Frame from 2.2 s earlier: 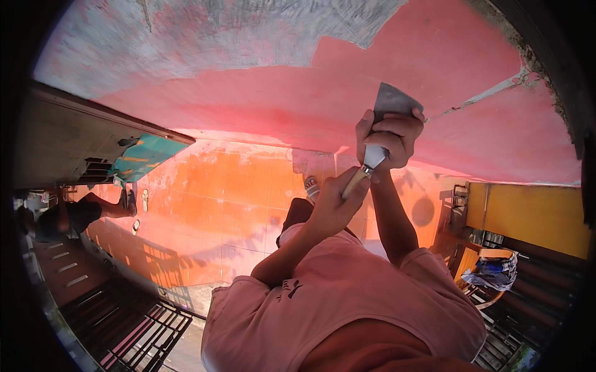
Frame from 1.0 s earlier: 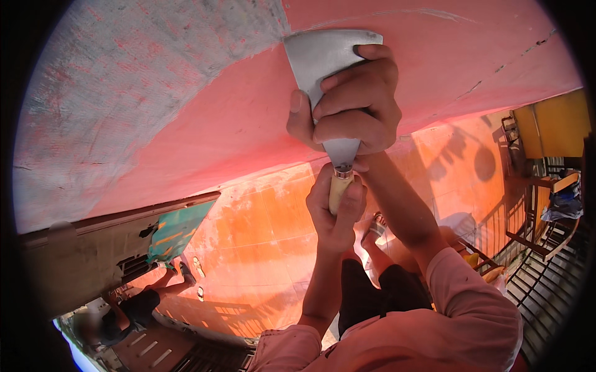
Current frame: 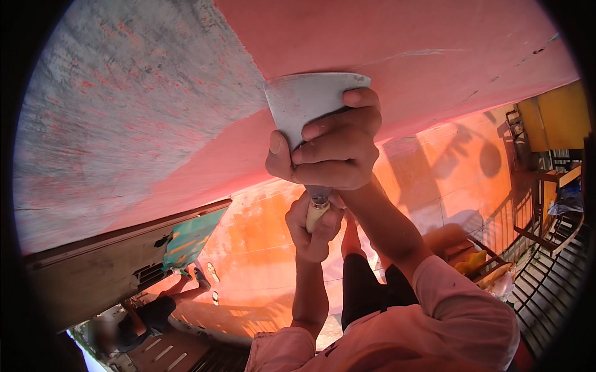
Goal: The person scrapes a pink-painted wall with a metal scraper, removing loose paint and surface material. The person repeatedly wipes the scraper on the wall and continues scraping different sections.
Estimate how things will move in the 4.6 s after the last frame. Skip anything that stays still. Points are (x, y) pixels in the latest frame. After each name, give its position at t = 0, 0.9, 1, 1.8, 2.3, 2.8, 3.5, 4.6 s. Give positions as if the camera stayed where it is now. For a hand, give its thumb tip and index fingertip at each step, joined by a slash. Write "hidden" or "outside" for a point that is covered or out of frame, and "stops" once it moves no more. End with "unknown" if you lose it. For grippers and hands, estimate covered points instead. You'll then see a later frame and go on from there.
metal scraper with wooden handle: (319, 149) (323, 146) (327, 149) (322, 119) (326, 149) (333, 159) (325, 151) (324, 127)
left hand: (329, 213)/(338, 203) (339, 223)/(347, 204) (341, 224)/(350, 208) (342, 220)/(350, 208) (338, 221)/(348, 208) (342, 215)/(351, 207) (332, 215)/(344, 207) (326, 218)/(344, 209)
right hand: (284, 137)/(297, 172) (280, 128)/(299, 170) (281, 129)/(304, 171) (253, 100)/(287, 158) (268, 115)/(302, 169) (298, 143)/(317, 176) (285, 133)/(308, 176) (263, 103)/(302, 163)

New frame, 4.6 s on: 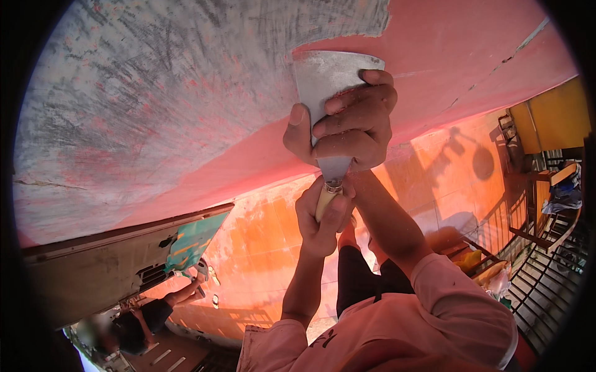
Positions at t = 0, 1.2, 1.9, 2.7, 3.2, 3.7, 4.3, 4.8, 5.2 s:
metal scraper with wooden handle: (335, 130) (334, 164) (339, 158) (329, 146) (332, 145) (333, 122) (377, 176) (384, 182) (376, 187)
left hand: (336, 197)/(348, 192) (339, 204)/(351, 203) (348, 197)/(359, 196) (333, 198)/(345, 198) (334, 199)/(347, 202) (333, 196)/(347, 197) (364, 228)/(372, 229) (374, 227)/(387, 213) (383, 236)/(395, 213)
right hand: (297, 113)/(323, 153) (308, 147)/(331, 175) (309, 142)/(333, 166) (294, 125)/(322, 159) (297, 119)/(327, 160) (288, 100)/(326, 149) (374, 167)/(382, 180) (412, 225)/(384, 219) (387, 224)/(368, 214)

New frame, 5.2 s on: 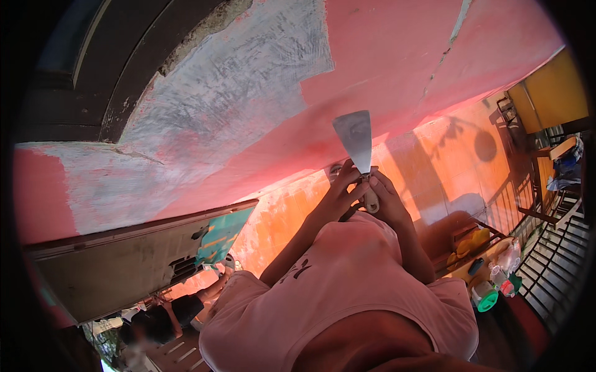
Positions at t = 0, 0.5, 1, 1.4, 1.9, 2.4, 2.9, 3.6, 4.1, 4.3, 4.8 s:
metal scraper with wooden handle: (359, 153) (319, 150) (315, 141) (313, 141) (304, 137) (302, 128) (301, 124) (303, 119) (298, 105) (312, 133) (330, 224)
left hand: (366, 183)/(374, 169) (334, 154)/(342, 139) (323, 139)/(327, 142) (321, 140)/(322, 142) (313, 136)/(312, 138) (312, 131)/(311, 134) (312, 128)/(312, 131) (311, 122)/(311, 125) (305, 110)/(306, 112) (324, 140)/(326, 137) (330, 233)/(339, 215)
right hand: (371, 178)/(358, 174) (327, 171)/(333, 153) (331, 166)/(326, 164) (327, 166)/(328, 171) (318, 161)/(316, 165) (318, 158)/(314, 162) (318, 158)/(313, 161) (317, 154)/(312, 156) (308, 144)/(306, 137) (322, 169)/(323, 157) (334, 245)/(325, 247)

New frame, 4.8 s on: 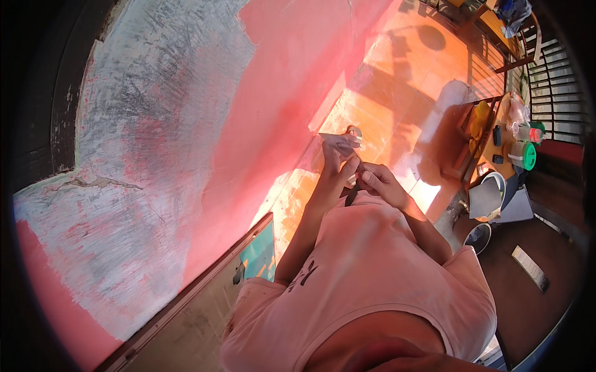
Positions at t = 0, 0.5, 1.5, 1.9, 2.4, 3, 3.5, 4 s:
metal scraper with wooden handle: (346, 152) (320, 158) (267, 57) (268, 50) (271, 62) (267, 53) (269, 43) (269, 49)
left hand: (353, 155)/(349, 137) (306, 141)/(336, 132) (242, 28)/(287, 48) (237, 28)/(284, 45) (246, 35)/(287, 55) (244, 25)/(285, 44) (244, 19)/(286, 38) (245, 24)/(285, 42)
right hand: (366, 171)/(358, 182) (338, 161)/(338, 191) (292, 63)/(270, 70) (285, 75)/(274, 72) (288, 80)/(276, 85) (290, 57)/(279, 80) (289, 60)/(281, 87) (287, 78)/(277, 75)

